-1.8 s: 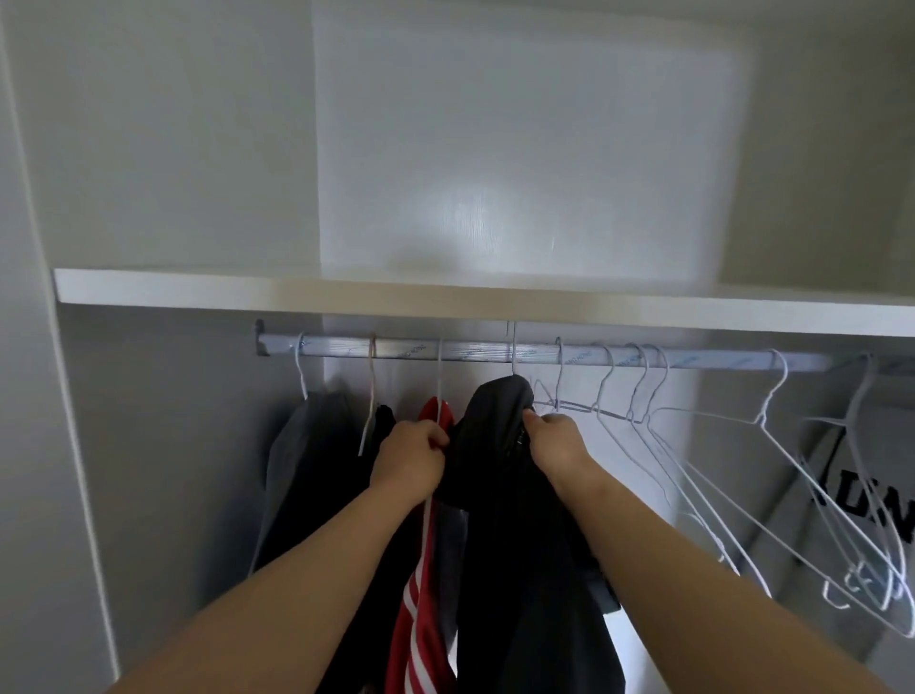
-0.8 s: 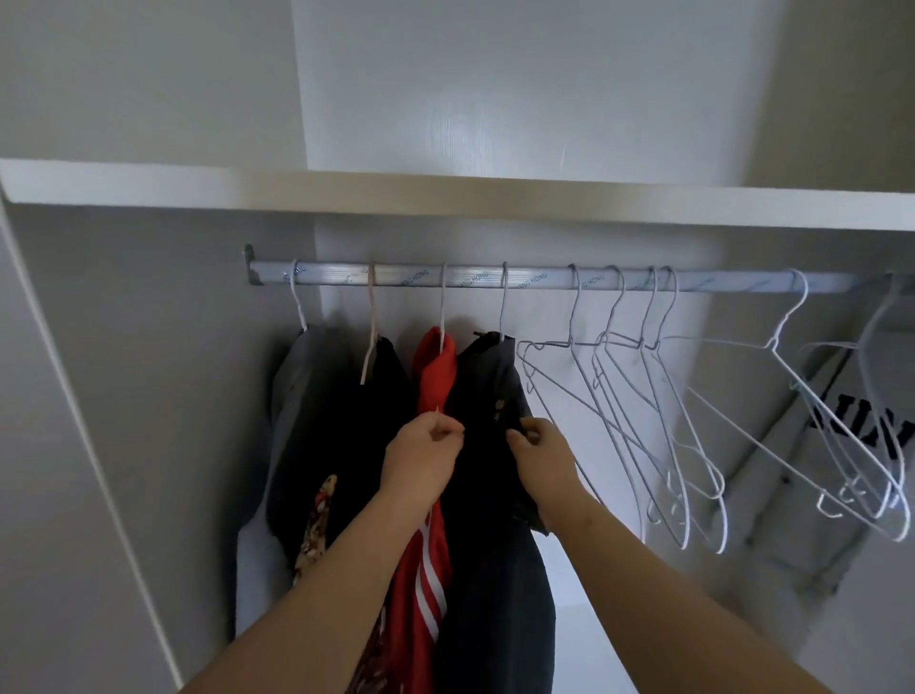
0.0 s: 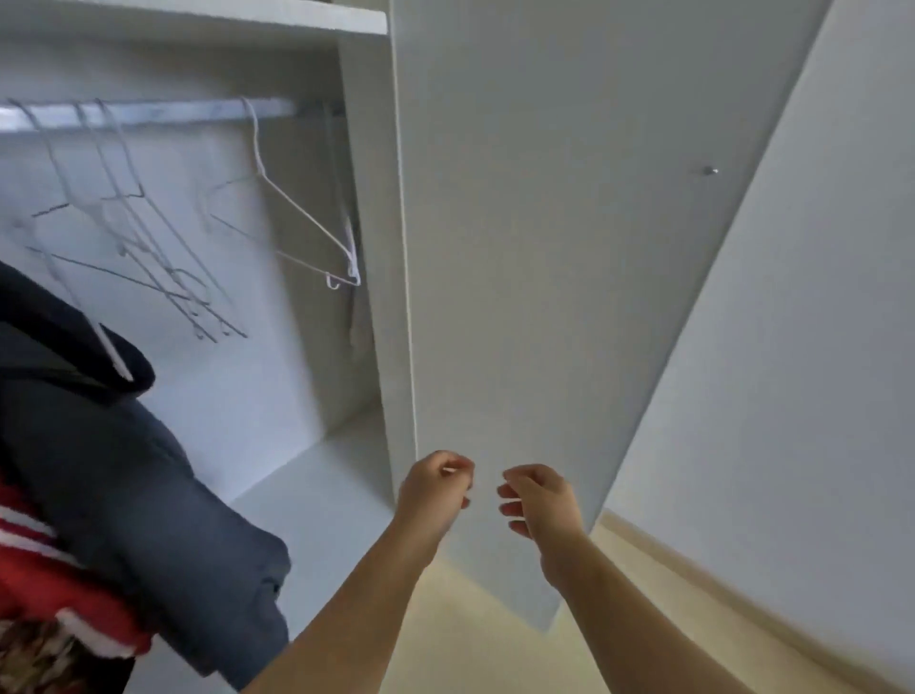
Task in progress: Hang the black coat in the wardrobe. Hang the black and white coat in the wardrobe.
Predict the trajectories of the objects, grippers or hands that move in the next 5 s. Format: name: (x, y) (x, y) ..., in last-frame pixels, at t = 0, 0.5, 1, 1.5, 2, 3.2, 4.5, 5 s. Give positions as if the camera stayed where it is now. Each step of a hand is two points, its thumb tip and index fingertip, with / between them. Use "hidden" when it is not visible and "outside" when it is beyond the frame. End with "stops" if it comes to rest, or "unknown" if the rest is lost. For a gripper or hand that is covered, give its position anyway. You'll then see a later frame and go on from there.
left hand: (465, 463)/(477, 466) outside outside unknown
right hand: (508, 479)/(501, 480) outside outside unknown

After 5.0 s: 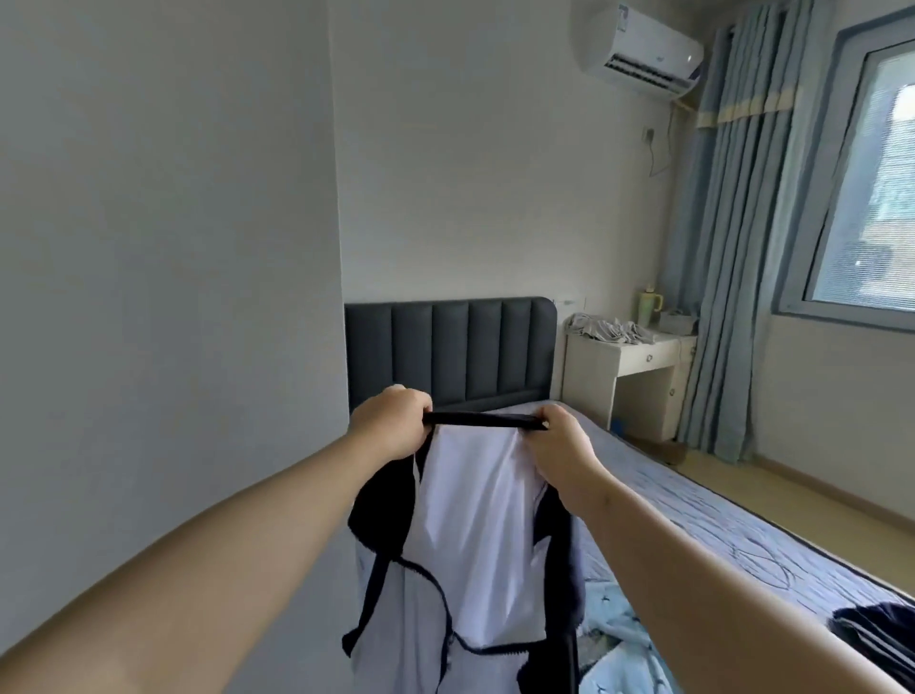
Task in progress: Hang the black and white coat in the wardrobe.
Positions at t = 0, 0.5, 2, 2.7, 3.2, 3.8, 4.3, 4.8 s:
black and white zip coat: (465, 565) (275, 656) hidden hidden hidden hidden hidden hidden
left hand: (426, 416)/(427, 422) (88, 518)/(82, 541) unknown
right hand: (532, 429)/(521, 430) (276, 479)/(275, 486) unknown

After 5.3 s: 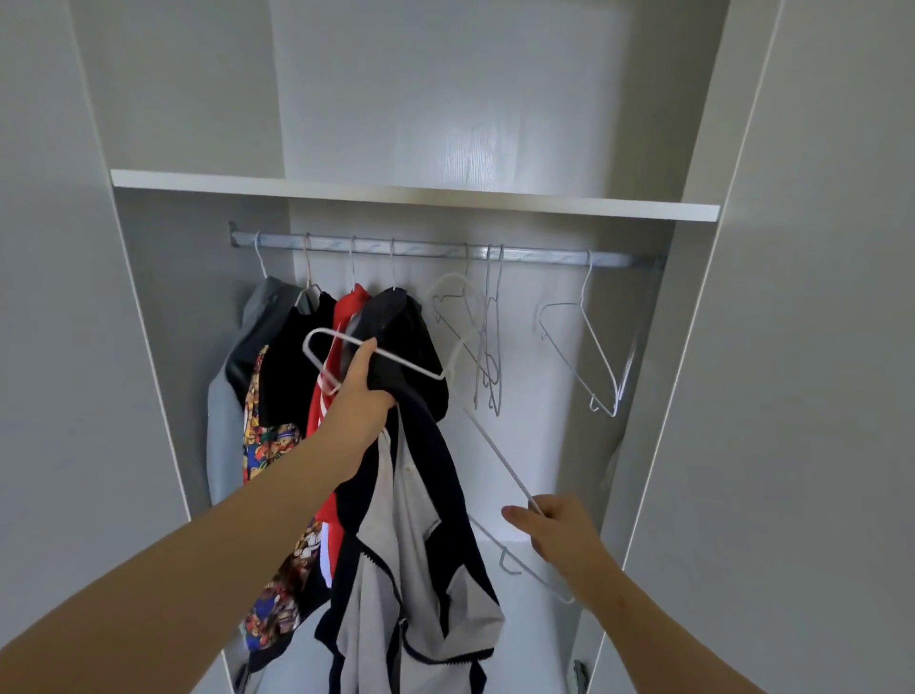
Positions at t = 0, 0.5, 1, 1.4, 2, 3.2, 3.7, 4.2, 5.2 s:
black and white zip coat: (407, 551) (413, 559) (369, 532) (359, 519) (407, 526) (420, 501) (373, 505) (391, 518) (403, 539)
white wire hanger: (443, 436) (433, 445) (484, 446) (510, 455) (451, 489) (521, 330) (436, 343) (383, 368) (377, 432)
left hand: (387, 397)/(386, 338) (413, 406)/(444, 403) (361, 395)/(368, 411) (338, 345)/(350, 359) (469, 384)/(474, 396) (424, 292)/(411, 338) (330, 287)/(317, 319) (295, 348)/(265, 361) (380, 407)/(388, 405)
right hand: (501, 512)/(550, 530) (448, 451)/(453, 444) (519, 405)/(504, 436) (534, 419)/(559, 468) (474, 447)/(510, 482) (474, 479)/(513, 431) (518, 441)/(508, 443) (548, 433)/(540, 413) (576, 432)/(582, 413)

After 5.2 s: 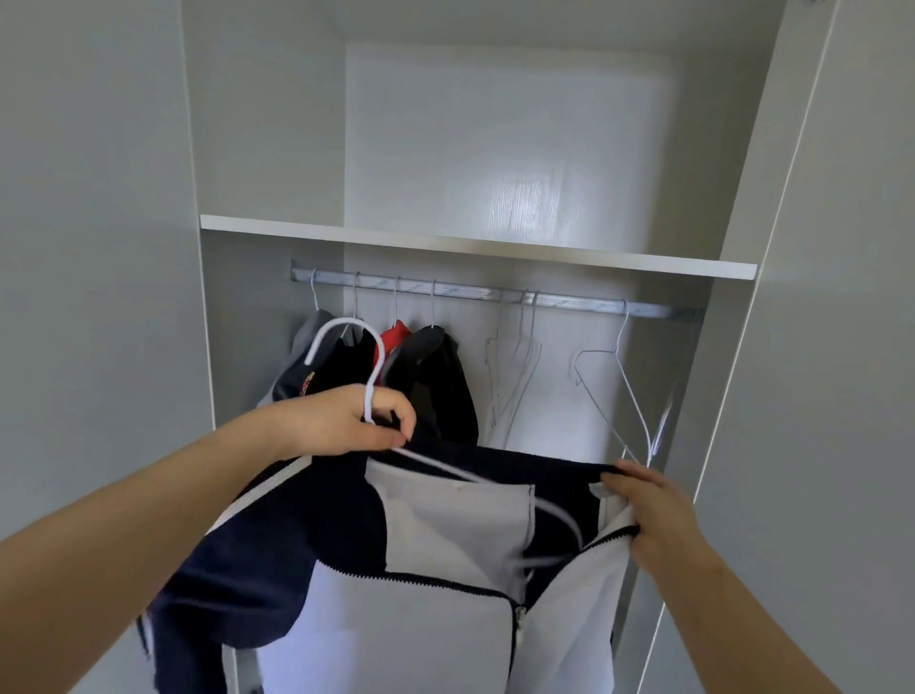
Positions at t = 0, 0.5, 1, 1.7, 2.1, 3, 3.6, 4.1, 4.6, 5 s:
black coat on a hanger: (433, 386) (433, 386) (433, 386) (433, 386) (433, 386) (419, 476) (396, 398) (402, 393) (398, 424) (398, 424)
black and white zip coat: (415, 572) (426, 571) (446, 574) (467, 583) (489, 590) (509, 564) (455, 417) (454, 408) (438, 449) (438, 449)
white wire hanger: (400, 465) (410, 420) (466, 413) (505, 436) (516, 429) (483, 422) (466, 309) (460, 305) (456, 313) (456, 313)
left hand: (403, 440)/(410, 438) (433, 404)/(435, 404) (488, 418)/(490, 413) (484, 454)/(484, 440) (484, 440)/(456, 455) (414, 426)/(432, 425) (418, 365)/(434, 362) (425, 375)/(430, 368) (439, 376)/(443, 371) (487, 432)/(496, 429)
right hand: (596, 482)/(602, 463) (453, 481)/(467, 457) (497, 419)/(510, 479) (552, 464)/(573, 494) (593, 456)/(621, 488) (519, 512)/(526, 508) (469, 357)/(465, 352) (471, 355)/(463, 351) (465, 372)/(459, 374) (514, 450)/(505, 448)

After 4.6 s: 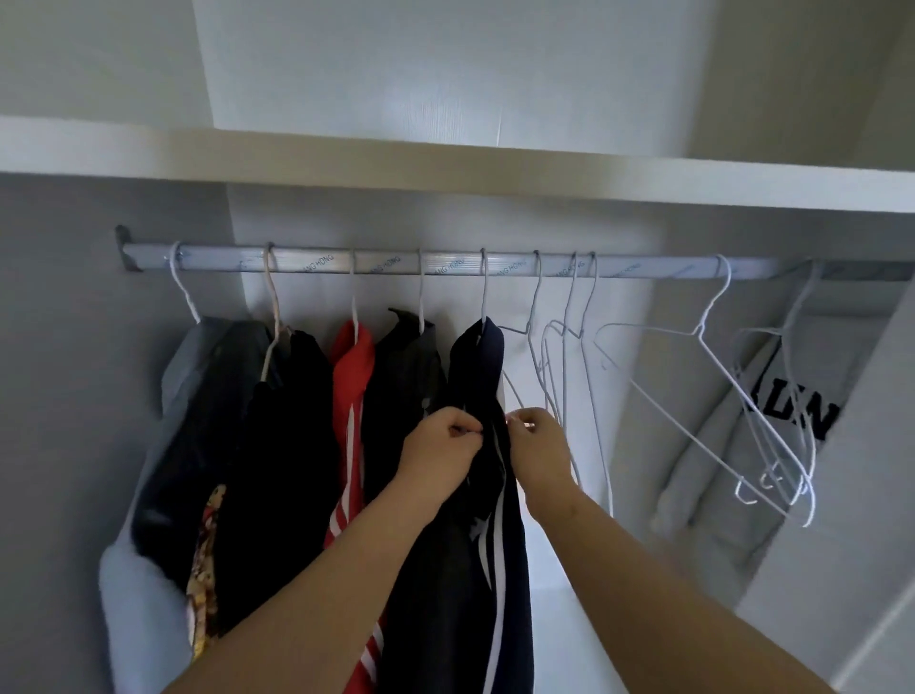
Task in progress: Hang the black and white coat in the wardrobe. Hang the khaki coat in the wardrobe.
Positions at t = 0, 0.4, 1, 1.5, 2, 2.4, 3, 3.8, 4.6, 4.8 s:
left hand: (475, 434)/(486, 427) (621, 563)/(644, 561) unknown
right hand: (514, 416)/(503, 420) (660, 575)/(642, 573) unknown

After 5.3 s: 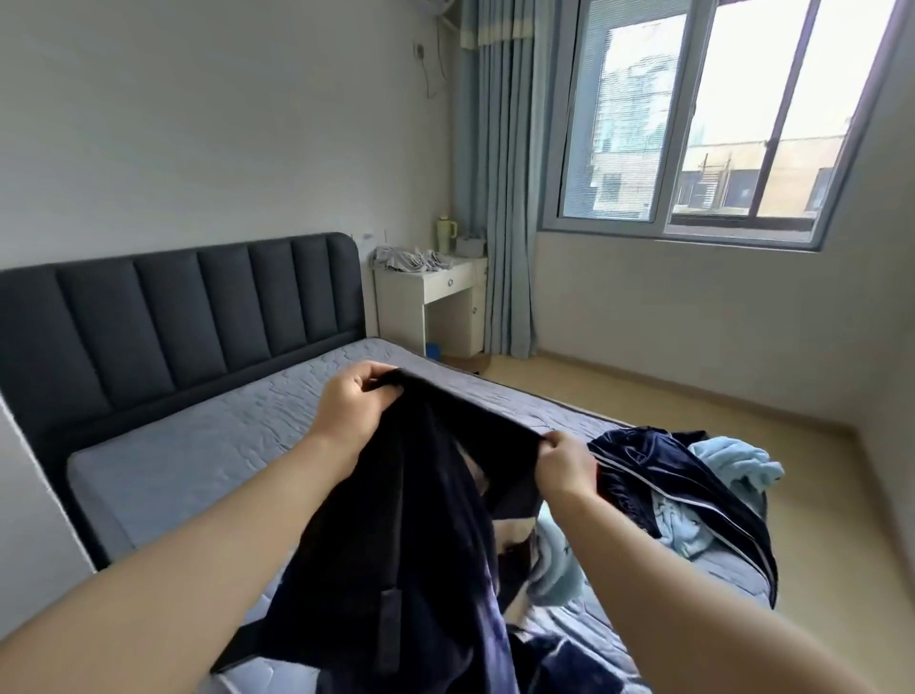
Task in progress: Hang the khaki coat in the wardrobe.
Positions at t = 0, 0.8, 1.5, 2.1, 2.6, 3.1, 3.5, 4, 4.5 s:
khaki coat with black panels: (407, 529) (439, 519) (407, 526) (345, 598) (302, 545) (318, 538) (366, 494) (383, 555) (366, 563)
left hand: (402, 379)/(408, 370) (418, 369)/(412, 358) (352, 398)/(278, 341) (272, 436)/(279, 415) unknown
right hand: (547, 442)/(532, 442) (446, 406)/(466, 357) (465, 380)/(450, 385) (332, 526)/(346, 448) (350, 498)/(359, 454) (409, 387)/(394, 386) (391, 317)/(356, 290) (410, 409)/(378, 400) (374, 399)/(353, 386)

